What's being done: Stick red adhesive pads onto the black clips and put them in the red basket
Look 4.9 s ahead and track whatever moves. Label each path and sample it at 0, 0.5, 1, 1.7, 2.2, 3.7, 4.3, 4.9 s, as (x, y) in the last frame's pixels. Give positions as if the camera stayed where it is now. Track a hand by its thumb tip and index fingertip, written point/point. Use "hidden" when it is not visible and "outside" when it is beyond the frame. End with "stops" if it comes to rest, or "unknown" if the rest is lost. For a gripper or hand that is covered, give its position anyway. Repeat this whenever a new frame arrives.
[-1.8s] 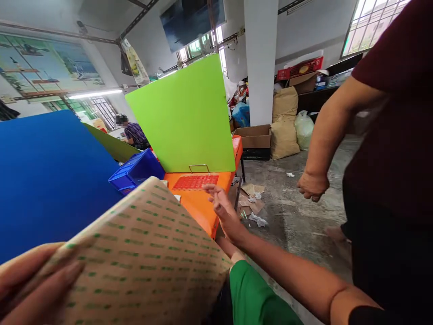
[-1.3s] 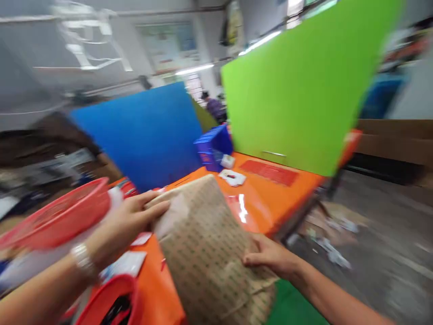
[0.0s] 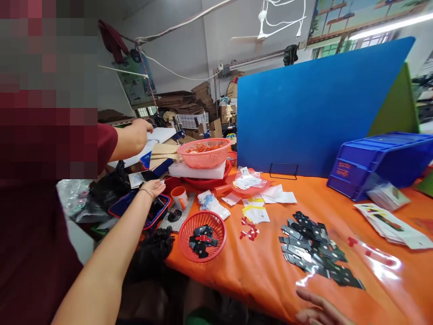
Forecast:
black clip: hidden hidden hidden hidden hidden hidden (299, 230) (294, 263)
left hand: (157, 173)/(160, 176) (194, 221)/(187, 215) (248, 291)/(241, 283) outside outside (273, 280)/(275, 278) (276, 277)/(277, 280) (299, 264)/(295, 267)

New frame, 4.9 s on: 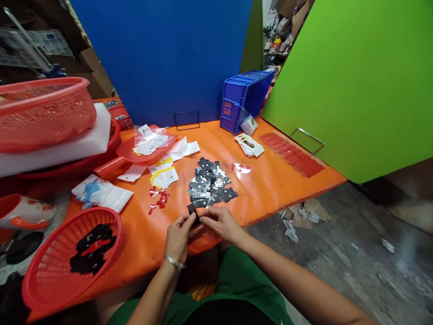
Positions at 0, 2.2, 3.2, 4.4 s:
black clip: (194, 214) (225, 159) (197, 224) (197, 223)
small red adhesive pad: hidden (243, 166) (201, 220) (199, 219)
left hand: (197, 214)/(196, 215) (228, 155)/(230, 157) (202, 234)/(202, 221) (203, 225)/(202, 221)
right hand: (205, 214)/(203, 216) (242, 165)/(246, 166) (200, 222)/(205, 220) (200, 222)/(203, 221)

